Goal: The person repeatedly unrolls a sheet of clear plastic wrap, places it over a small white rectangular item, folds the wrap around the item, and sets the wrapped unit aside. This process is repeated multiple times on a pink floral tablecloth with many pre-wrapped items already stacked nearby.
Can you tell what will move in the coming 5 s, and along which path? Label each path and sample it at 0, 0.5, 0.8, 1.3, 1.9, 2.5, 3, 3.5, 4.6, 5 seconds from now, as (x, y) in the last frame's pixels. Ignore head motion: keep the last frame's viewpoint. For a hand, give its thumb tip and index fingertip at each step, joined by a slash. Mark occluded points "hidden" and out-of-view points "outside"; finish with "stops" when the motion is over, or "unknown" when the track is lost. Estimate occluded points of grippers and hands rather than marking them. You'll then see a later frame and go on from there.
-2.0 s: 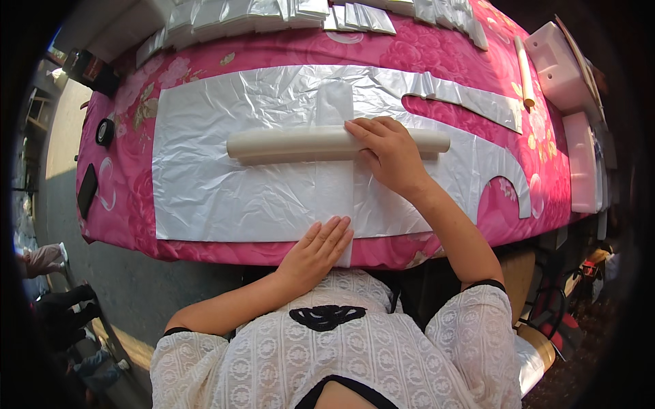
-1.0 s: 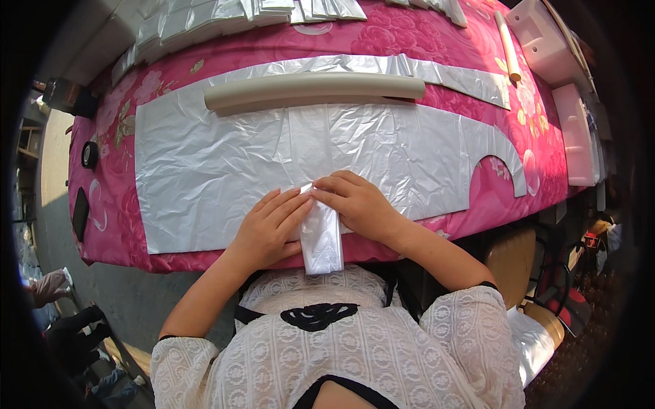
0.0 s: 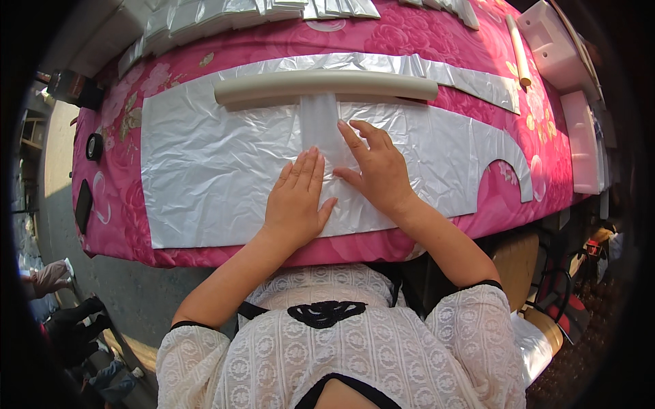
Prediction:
white plastic tube: (325, 84) (325, 84) (325, 84) (325, 84) (325, 84) (325, 84) (325, 84) (325, 84) (357, 161) (362, 160)
thin translucent plastic apron: (320, 138) (324, 141) (331, 191) (319, 162) (327, 168) (322, 152) (258, 276) (368, 1) (377, 3) (377, 3)
thin translucent plastic apron: (256, 158) (256, 158) (256, 158) (256, 158) (256, 158) (256, 158) (256, 158) (256, 158) (372, 145) (369, 141)
left hand: (330, 201)/(320, 157) (308, 175)/(321, 151) (312, 227)/(324, 203) (309, 175)/(288, 140) (351, 194)/(320, 134) (297, 267)/(306, 252) (270, 284)/(269, 275) (271, 233)/(279, 214) (371, 205)/(369, 148) (382, 204)/(380, 151)
right hand: (342, 166)/(341, 130) (352, 155)/(330, 135) (349, 197)/(334, 188) (338, 164)/(344, 173) (340, 168)/(345, 174) (295, 170)/(289, 129) (264, 283)/(254, 266) (375, 3)/(376, 7) (472, 152)/(477, 133) (510, 160)/(513, 161)

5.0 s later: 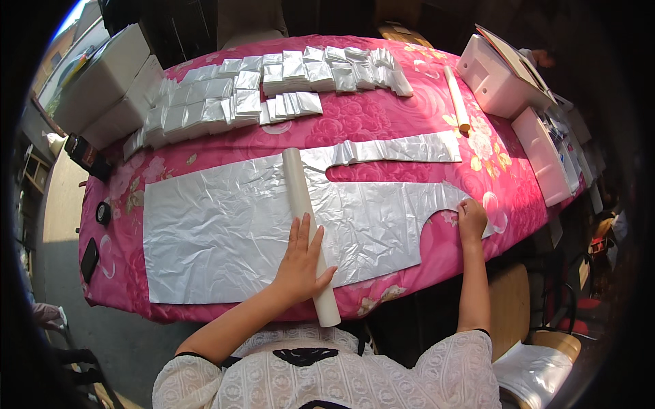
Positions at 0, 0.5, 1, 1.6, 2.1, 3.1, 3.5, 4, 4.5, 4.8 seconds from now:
white plastic tube: (309, 235) (301, 218) (302, 236) (324, 241) (323, 243) (318, 240) stops
thin translucent plastic apron: (322, 220) (318, 230) (273, 226) (274, 231) (277, 229) (280, 222) (268, 219) (259, 225) (285, 225) (262, 230)
left hand: (331, 269)/(321, 227) (301, 263)/(305, 264) (173, 249)/(175, 247) (174, 233)/(174, 219) (316, 265)/(308, 231) (314, 266)/(308, 229) (326, 260)/(320, 230) (292, 252)/(291, 216) (283, 228)/(266, 196) (280, 174)/(296, 176)
right hand: (460, 206)/(464, 205) (295, 307)/(296, 293) (316, 315)/(339, 314) (337, 317)/(352, 312) (334, 316)/(349, 311) (473, 96)/(460, 81) (160, 246)/(158, 229) (328, 156)/(306, 132) (425, 137)/(426, 127) (389, 189)/(394, 163)

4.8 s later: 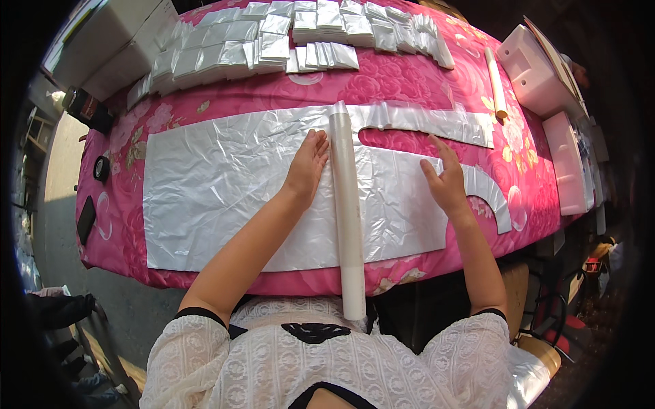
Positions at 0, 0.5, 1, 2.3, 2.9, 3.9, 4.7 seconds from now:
white plastic tube: (347, 210) (299, 220) (188, 232) (281, 200) (280, 253) (275, 255) (280, 220)
thin translucent plastic apron: (276, 189) (268, 189) (193, 201) (293, 165) (296, 228) (302, 215) (307, 190)
left hand: (307, 130)/(323, 133) (217, 162)/(245, 162) (162, 288)/(170, 272) (265, 294)/(290, 275) (247, 290)/(269, 299) (235, 304)/(257, 312) (256, 237)/(254, 206)
right hand: (423, 163)/(432, 136) (287, 252)/(271, 211) (211, 243)/(191, 217) (270, 183)/(271, 161) (360, 117)/(359, 117) (353, 143)/(355, 148) (333, 128)/(336, 133)

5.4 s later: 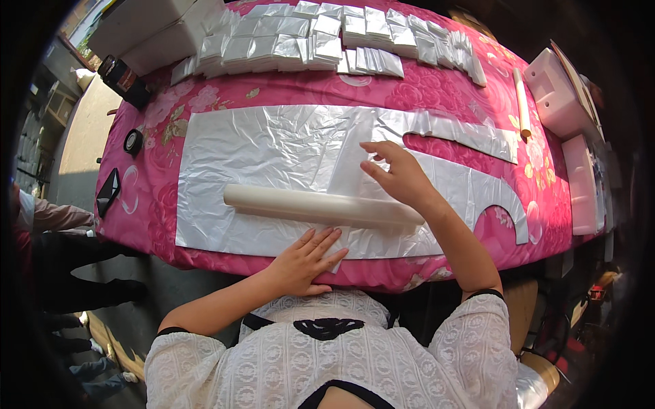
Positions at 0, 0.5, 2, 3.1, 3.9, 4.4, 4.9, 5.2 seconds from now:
white plastic tube: (324, 208) (415, 140) (334, 131) stops
thin translucent plastic apron: (346, 182) (348, 183) (337, 214) (339, 174) (336, 211) (333, 192) stops
left hand: (333, 290)/(346, 250) (329, 288)/(348, 252) (322, 266)/(331, 225) (333, 218)/(334, 182) (312, 239)/(326, 217) (319, 200)/(300, 169) (352, 223)/(331, 170) (355, 223)/(328, 170)
right hand: (367, 166)/(368, 145) (425, 166)/(430, 142) (351, 227)/(340, 214) (347, 201)/(345, 173) (353, 225)/(346, 216) (345, 192)/(354, 206) (343, 192)/(351, 207) (341, 201)/(353, 203)

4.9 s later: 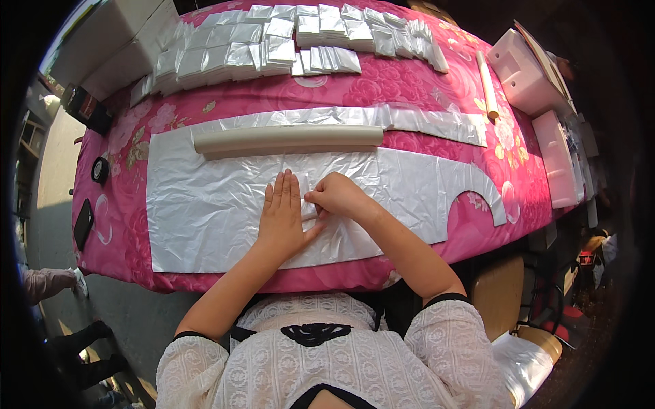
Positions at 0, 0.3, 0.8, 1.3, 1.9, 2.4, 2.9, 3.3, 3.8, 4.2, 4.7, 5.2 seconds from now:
white plastic tube: (289, 138) (289, 138) (289, 138) (289, 138) (289, 138) (289, 138) (322, 203) (355, 205) stops
thin translucent plastic apron: (304, 197) (300, 198) (307, 184) (246, 313) (349, 56) stops
thin translucent plastic apron: (246, 199) (246, 199) (246, 199) (246, 199) (246, 199) (246, 199) (246, 199) (371, 188) (380, 199) (296, 199) (293, 180) (297, 190)
left hand: (321, 226)/(292, 176) (323, 225)/(290, 176) (294, 243)/(280, 215) (256, 297)/(259, 298) (260, 273)/(260, 250) (261, 268)/(259, 244) (338, 248)/(328, 193) (367, 249)/(366, 202) (367, 229)/(360, 191) (217, 213)/(219, 210) (293, 215)/(303, 189) (341, 223)/(338, 189)
right hand: (307, 197)/(318, 210) (306, 206)/(319, 205) (287, 197)/(287, 170) (239, 304)/(225, 274) (356, 64)/(357, 66) (339, 116)/(340, 96) (356, 244)/(353, 216) (476, 186)/(479, 175) (407, 206)/(412, 201) (361, 279)/(380, 269) (354, 286)/(368, 281) (356, 239)/(371, 250)

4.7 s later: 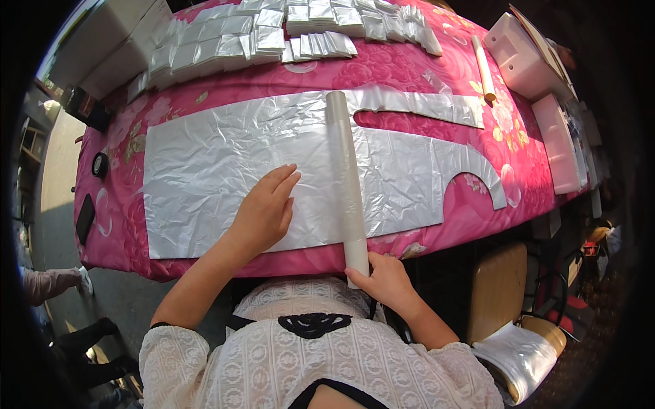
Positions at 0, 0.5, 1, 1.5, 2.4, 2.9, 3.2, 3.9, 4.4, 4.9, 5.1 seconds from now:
white plastic tube: (348, 186) (346, 187) (349, 187) (349, 187) (308, 192) (189, 212) (158, 208) (204, 173) (241, 174) (249, 232) (249, 239)
thin translucent plastic apron: (281, 164) (287, 175) (292, 171) (287, 164) (272, 165) (181, 186) (159, 188) (204, 141) (246, 141) (260, 204) (264, 202)
left hand: (282, 199)/(292, 173) (333, 207)/(329, 172) unknown
right hand: (346, 271)/(362, 266) (347, 222)/(364, 235) (388, 86)/(376, 80) (172, 181)/(182, 149) (277, 229)/(267, 199) (198, 216)/(182, 195) (143, 215)/(131, 189) (186, 136)/(193, 127) (223, 151)/(237, 144) (302, 101)/(303, 103) (290, 124)/(291, 132)

